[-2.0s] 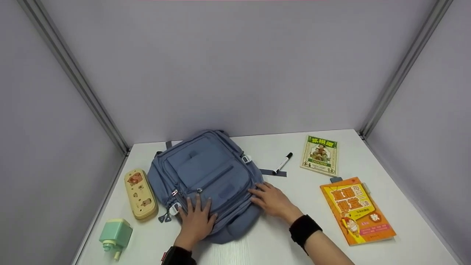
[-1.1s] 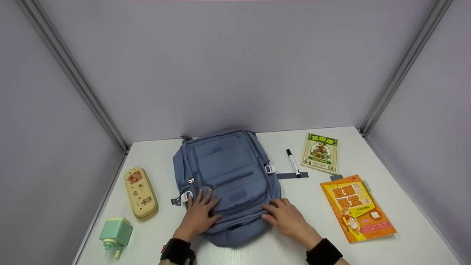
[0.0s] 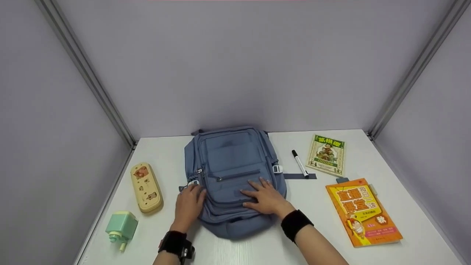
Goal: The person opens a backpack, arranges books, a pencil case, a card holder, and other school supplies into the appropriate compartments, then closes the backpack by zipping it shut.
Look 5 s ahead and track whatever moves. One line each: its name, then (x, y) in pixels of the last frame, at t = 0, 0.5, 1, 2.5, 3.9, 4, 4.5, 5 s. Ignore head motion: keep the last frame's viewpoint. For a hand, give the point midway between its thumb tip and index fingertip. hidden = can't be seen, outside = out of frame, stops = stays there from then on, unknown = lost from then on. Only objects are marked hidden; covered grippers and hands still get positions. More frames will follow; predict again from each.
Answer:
left hand: (202, 189) (184, 182) (186, 191) (190, 210) (217, 227) (218, 226) (223, 218) (229, 211)

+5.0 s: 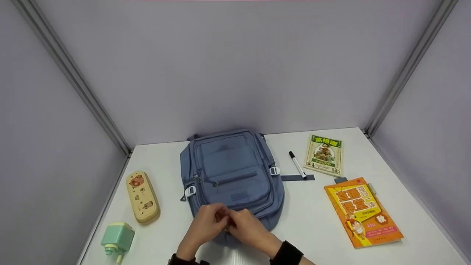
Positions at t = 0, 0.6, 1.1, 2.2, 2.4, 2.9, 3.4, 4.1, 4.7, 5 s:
left hand: (226, 218) (218, 221) (218, 222) (246, 214) (249, 213) (244, 207) (240, 203) (235, 199) (236, 203) (236, 203)
right hand: (227, 225) (229, 229) (246, 227) (261, 215) (261, 215) (271, 209) (281, 198) (282, 182) (279, 172) (278, 168)

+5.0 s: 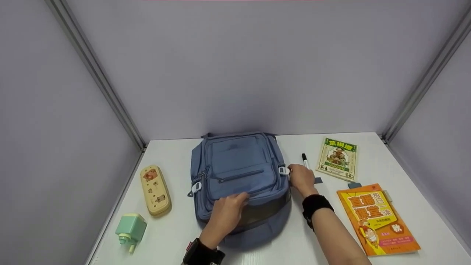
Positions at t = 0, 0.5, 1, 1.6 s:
left hand: (246, 201) (245, 195) (240, 202) (229, 194)
right hand: (289, 170) (255, 191) (265, 191) (271, 175)

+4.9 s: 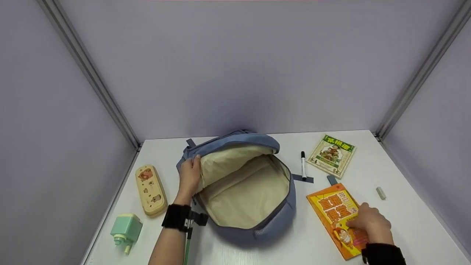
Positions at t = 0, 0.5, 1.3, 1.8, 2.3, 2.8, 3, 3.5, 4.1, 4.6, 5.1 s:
orange book: (344, 220) (343, 220) (342, 220) (338, 211) (336, 212) (334, 184) (321, 181) (276, 179) (257, 192) (253, 188) (244, 184)
right hand: (352, 219) (356, 229) (357, 230) (357, 210) (355, 206) (356, 188) (343, 183) (295, 179) (274, 194) (271, 187) (262, 182)

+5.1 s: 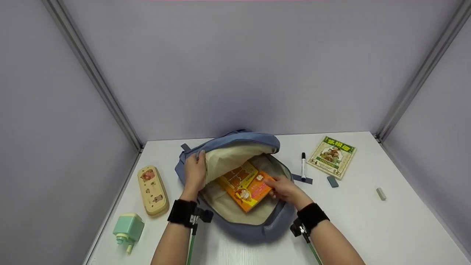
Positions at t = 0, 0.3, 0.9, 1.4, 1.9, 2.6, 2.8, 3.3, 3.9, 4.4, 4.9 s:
green and cream book: (333, 157) (333, 157) (333, 157) (333, 157) (332, 153) (325, 156) (325, 162) (326, 164) (327, 164) (326, 165) hidden
right hand: (263, 182) (264, 182) (279, 174) (311, 168) (325, 171) (318, 183) (317, 189) (334, 184) (337, 188) (341, 182) unknown

